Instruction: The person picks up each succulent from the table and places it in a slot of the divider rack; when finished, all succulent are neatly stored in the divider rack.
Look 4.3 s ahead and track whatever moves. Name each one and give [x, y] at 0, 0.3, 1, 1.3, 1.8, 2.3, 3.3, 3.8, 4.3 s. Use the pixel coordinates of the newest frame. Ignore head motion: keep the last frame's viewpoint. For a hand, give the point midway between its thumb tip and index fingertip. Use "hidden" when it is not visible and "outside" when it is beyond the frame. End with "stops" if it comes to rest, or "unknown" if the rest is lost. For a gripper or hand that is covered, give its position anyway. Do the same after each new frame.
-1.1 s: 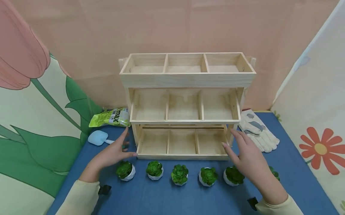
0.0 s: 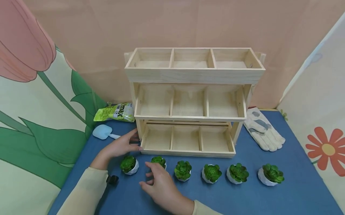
green succulent in white pot: [129, 165] [129, 165] [129, 165] [129, 165] [129, 165] [129, 165] [128, 167] [125, 170] [130, 161]
right hand: [139, 174] [130, 174] [131, 169] [131, 168] [129, 166] [129, 166] [126, 168] [122, 172] [127, 162]

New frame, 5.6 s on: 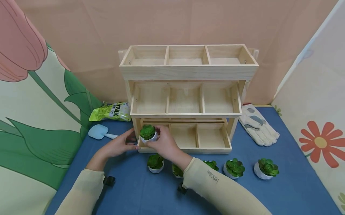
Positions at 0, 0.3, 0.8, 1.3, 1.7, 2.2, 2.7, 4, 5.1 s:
right hand: [146, 136] [149, 134] [148, 135] [148, 133] [149, 133] [149, 132] [148, 134] [149, 134] [155, 156]

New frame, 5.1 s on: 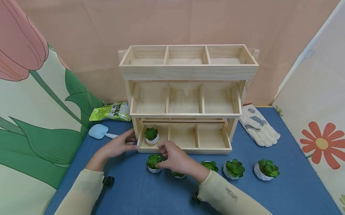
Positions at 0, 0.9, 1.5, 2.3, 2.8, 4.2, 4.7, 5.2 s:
green succulent in white pot: [155, 163] [155, 163] [154, 163] [152, 159] [154, 153] [174, 133] [178, 131] [178, 133]
right hand: [154, 156] [153, 163] [153, 166] [150, 161] [151, 155] [173, 133] [177, 131] [177, 133]

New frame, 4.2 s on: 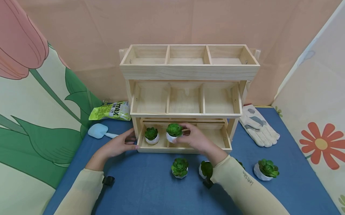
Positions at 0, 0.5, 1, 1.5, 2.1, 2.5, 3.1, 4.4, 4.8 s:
right hand: [173, 132] [177, 131] [177, 133] [178, 135] [177, 135] [179, 133] [181, 137] [177, 165] [177, 166]

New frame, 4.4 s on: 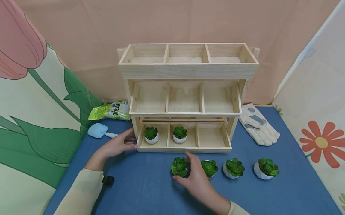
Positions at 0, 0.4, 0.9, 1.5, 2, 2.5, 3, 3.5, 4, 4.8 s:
green succulent in white pot: [180, 167] [180, 167] [180, 167] [180, 167] [179, 167] [179, 167] [177, 167] [180, 161] [184, 152] [202, 135]
right hand: [177, 165] [177, 166] [177, 167] [177, 169] [177, 170] [176, 169] [175, 169] [176, 161] [181, 152] [200, 136]

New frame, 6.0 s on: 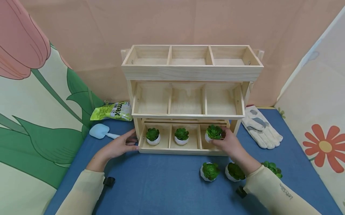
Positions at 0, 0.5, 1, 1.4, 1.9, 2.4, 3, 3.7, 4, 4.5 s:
right hand: [212, 134] [210, 136] [208, 136] [208, 134] [211, 132] [213, 131] [212, 146] [208, 165] [207, 167] [207, 167]

